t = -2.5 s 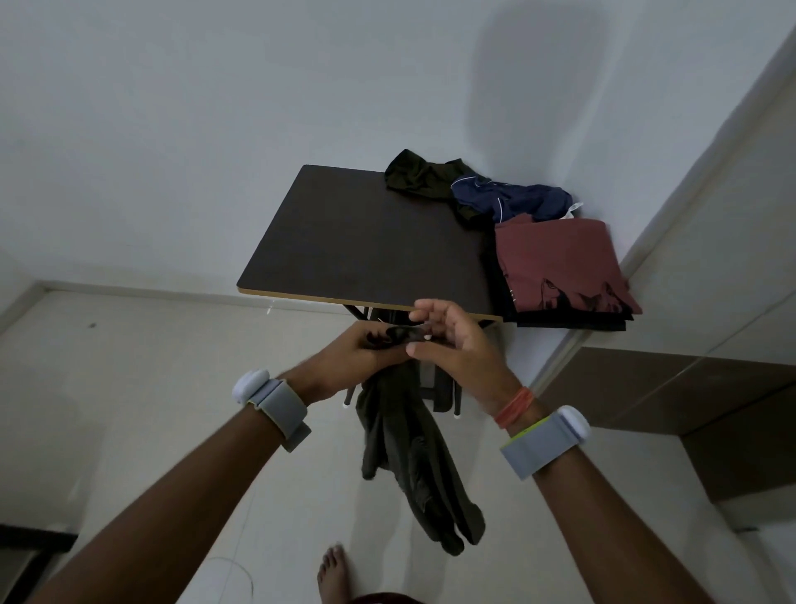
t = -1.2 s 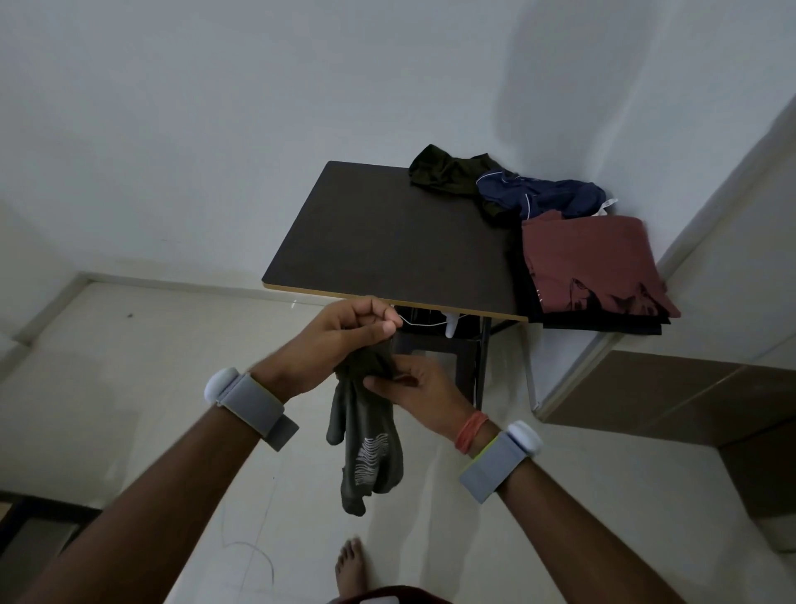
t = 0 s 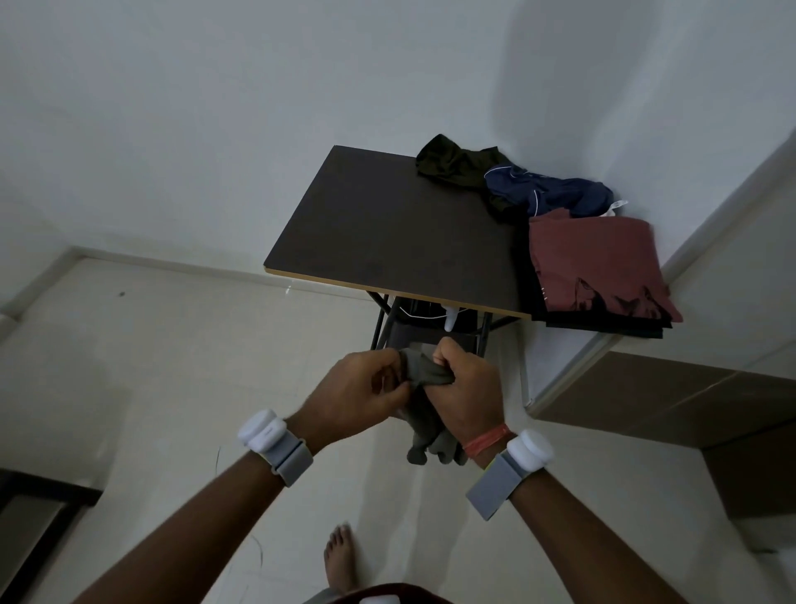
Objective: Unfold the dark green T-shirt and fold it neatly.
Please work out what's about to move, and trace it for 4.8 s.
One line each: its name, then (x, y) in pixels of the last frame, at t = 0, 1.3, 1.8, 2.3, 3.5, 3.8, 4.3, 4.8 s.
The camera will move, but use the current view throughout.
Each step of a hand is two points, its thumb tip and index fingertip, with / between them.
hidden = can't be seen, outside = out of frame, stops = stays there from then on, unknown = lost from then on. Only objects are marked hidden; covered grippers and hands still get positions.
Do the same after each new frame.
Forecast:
dark green T-shirt with white lettering: (427, 405) (371, 379) (387, 390) (388, 398) (385, 352) (388, 362) (383, 371) (386, 405)
left hand: (415, 387)/(400, 386) (262, 287)/(261, 298) (365, 344)/(351, 346) (369, 353)/(383, 349) (353, 287)/(362, 295) (362, 303)/(372, 309) (340, 307)/(356, 302) (304, 302)/(323, 292)
right hand: (431, 363)/(442, 374) (498, 375)/(492, 373) (470, 329)/(458, 331) (449, 335)/(435, 334) (399, 386)/(413, 357) (387, 381)/(395, 354) (479, 336)/(476, 329) (526, 321)/(514, 326)

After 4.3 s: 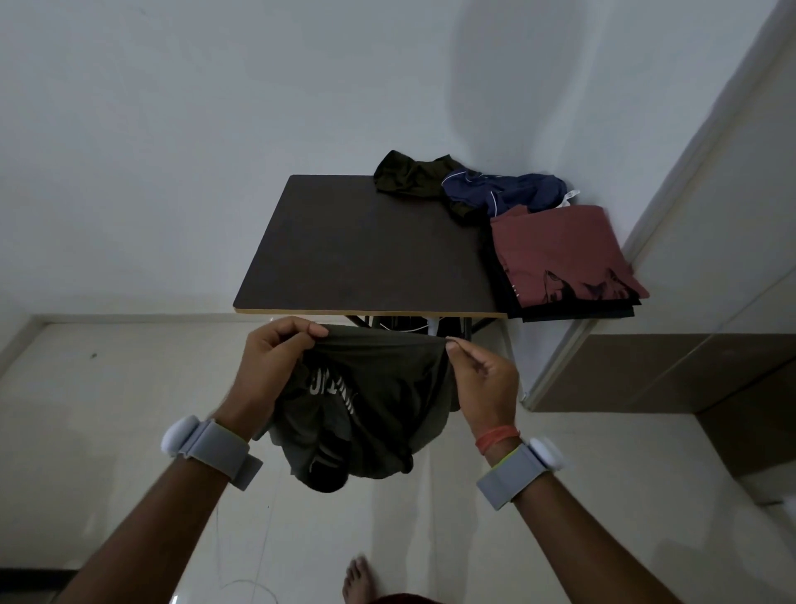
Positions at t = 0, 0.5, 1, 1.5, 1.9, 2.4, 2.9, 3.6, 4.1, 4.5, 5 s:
dark green T-shirt with white lettering: (363, 399) (371, 433) (381, 404) (366, 388) (363, 400) (387, 450) (344, 403) (349, 406) (364, 423) (371, 443) (350, 427)
left hand: (309, 341)/(324, 333) (273, 341)/(290, 327) (283, 362)/(275, 353) (249, 348)/(255, 342) (284, 338)/(280, 342) (375, 369)/(369, 382) (335, 353)/(325, 354) (286, 351)/(276, 364) (338, 361)/(347, 390) (347, 363)/(350, 377) (367, 340)/(369, 364)
right hand: (454, 346)/(450, 340) (496, 324)/(486, 331) (522, 340)/(513, 341) (514, 356)/(510, 358) (486, 348)/(478, 350) (382, 349)/(374, 344) (382, 398)/(377, 392) (428, 365)/(426, 355) (405, 348)/(394, 338) (404, 357)/(393, 348) (362, 384)/(367, 343)

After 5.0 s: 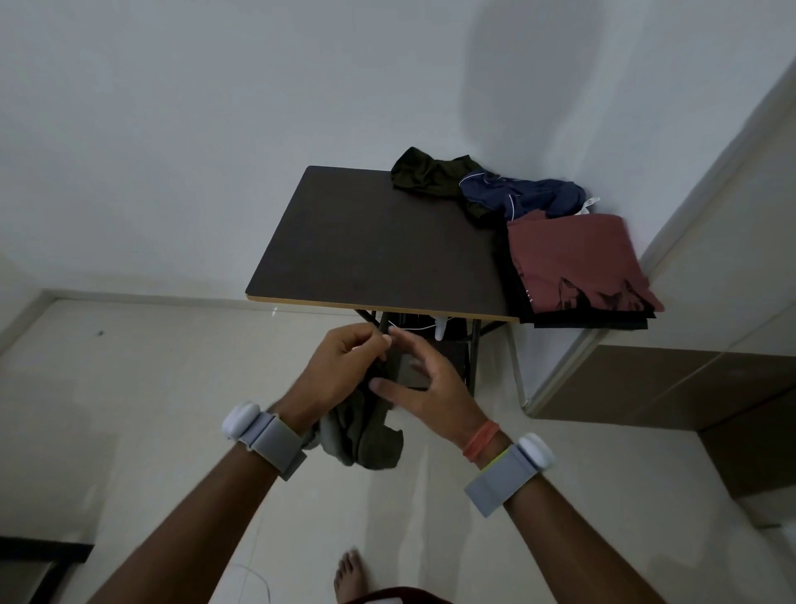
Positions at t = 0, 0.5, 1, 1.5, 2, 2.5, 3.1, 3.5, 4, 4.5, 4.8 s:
dark green T-shirt with white lettering: (363, 421) (394, 448) (388, 420) (378, 424) (363, 433) (396, 431) (407, 447) (392, 449) (399, 436) (372, 422) (363, 422)
left hand: (385, 335)/(385, 359) (372, 337)/(371, 356) (386, 363)/(382, 371) (390, 341)/(383, 358) (383, 374)/(384, 364) (290, 406)/(299, 388) (235, 409)/(240, 411) (291, 398)/(288, 400) (305, 354)/(333, 352) (362, 345)/(395, 340) (371, 336)/(405, 326)
right hand: (377, 378)/(383, 338) (403, 351)/(391, 351) (426, 338)/(415, 347) (396, 367)/(402, 332) (410, 354)/(404, 364) (526, 347)/(526, 337) (601, 406)/(594, 385) (546, 395)/(536, 378) (530, 414)/(542, 419) (403, 422)/(405, 405) (363, 485)/(360, 473)

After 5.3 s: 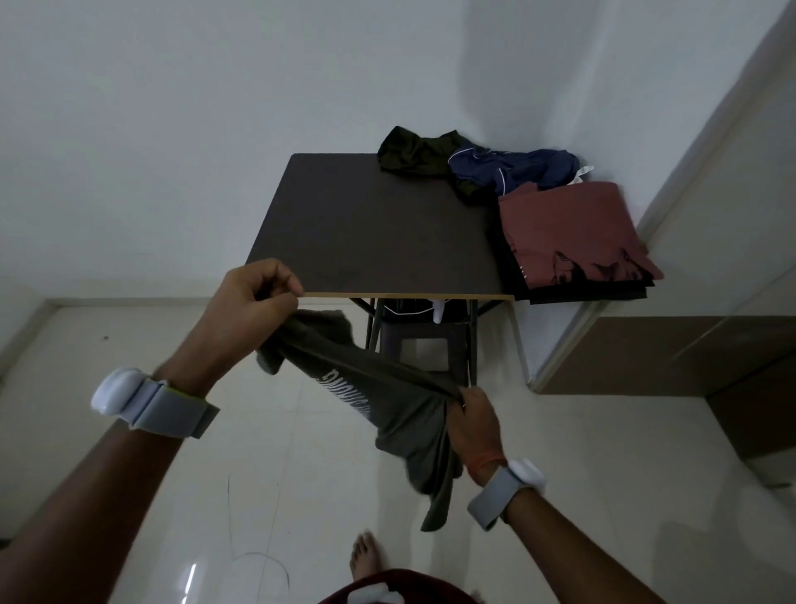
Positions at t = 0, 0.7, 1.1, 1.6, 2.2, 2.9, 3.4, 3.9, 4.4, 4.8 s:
dark green T-shirt with white lettering: (386, 396) (402, 470) (402, 482) (383, 372) (369, 392) (366, 387) (346, 394) (368, 400) (364, 404) (374, 408)
left hand: (297, 296)/(301, 296) (396, 356)/(398, 372) (411, 419)/(426, 407) (354, 344)/(392, 341) (334, 318)/(359, 329) (302, 336)/(327, 339) (319, 346)/(330, 361) (327, 349)/(312, 366) (328, 358)/(316, 373) (331, 380)/(327, 393)
right hand: (454, 402)/(446, 405) (406, 399)/(408, 397) (420, 378)/(424, 379) (394, 388)/(392, 386) (395, 388)/(388, 367) (465, 341)/(453, 344) (450, 364)/(447, 362) (427, 371)/(397, 385) (437, 368)/(428, 367) (461, 381)/(458, 354)

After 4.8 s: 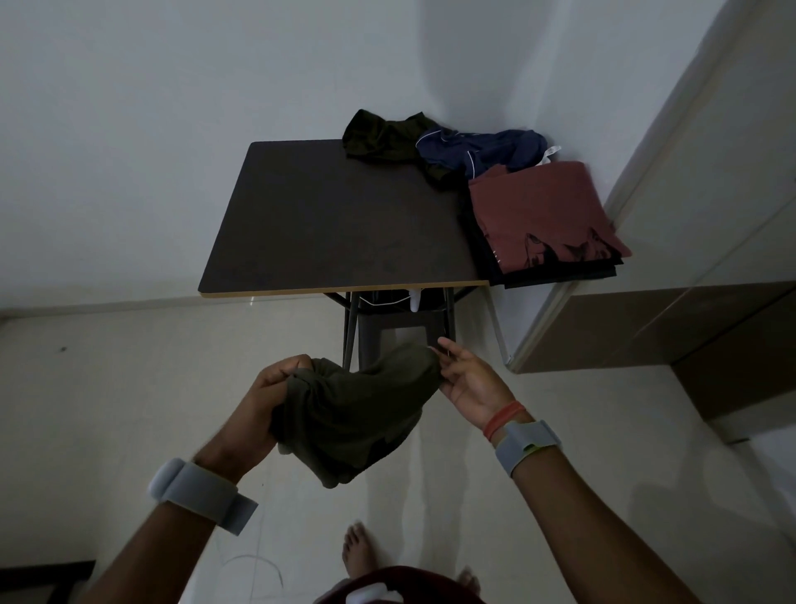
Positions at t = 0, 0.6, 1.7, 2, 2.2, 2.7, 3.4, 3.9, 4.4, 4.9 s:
dark green T-shirt with white lettering: (352, 408) (358, 425) (375, 421) (371, 434) (383, 438) (375, 426) (352, 386) (340, 363) (303, 360) (292, 360)
left hand: (303, 385)/(300, 400) (323, 394)/(310, 403) (297, 408)/(305, 384) (255, 431)/(257, 419) (269, 418)/(271, 419) (244, 406)/(255, 402) (228, 374)/(230, 378) (207, 342)/(222, 336) (172, 329)/(183, 333) (175, 323)/(181, 331)
right hand: (441, 373)/(436, 345) (395, 405)/(388, 411) (488, 350)/(478, 335) (529, 376)/(512, 364) (534, 387)/(516, 384) (511, 378)/(505, 371) (498, 323)/(502, 336) (478, 314)/(475, 313) (451, 305)/(447, 306) (451, 301)/(446, 302)

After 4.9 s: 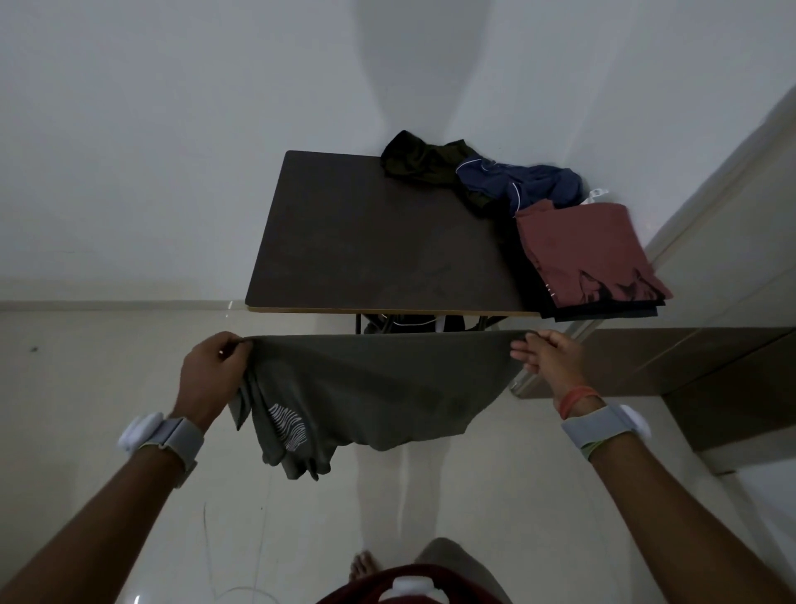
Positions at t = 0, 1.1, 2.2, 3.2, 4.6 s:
dark green T-shirt with white lettering: (371, 389) (403, 309) (384, 264) (381, 255) (368, 247)
left hand: (245, 342)/(250, 351) (339, 303)/(313, 287) (329, 218)/(322, 201) (333, 192)/(332, 179) (283, 208)/(263, 216)
right hand: (530, 336)/(526, 337) (464, 303)/(491, 284) (447, 224)/(465, 212) (446, 196)/(457, 190) (407, 243)/(420, 236)

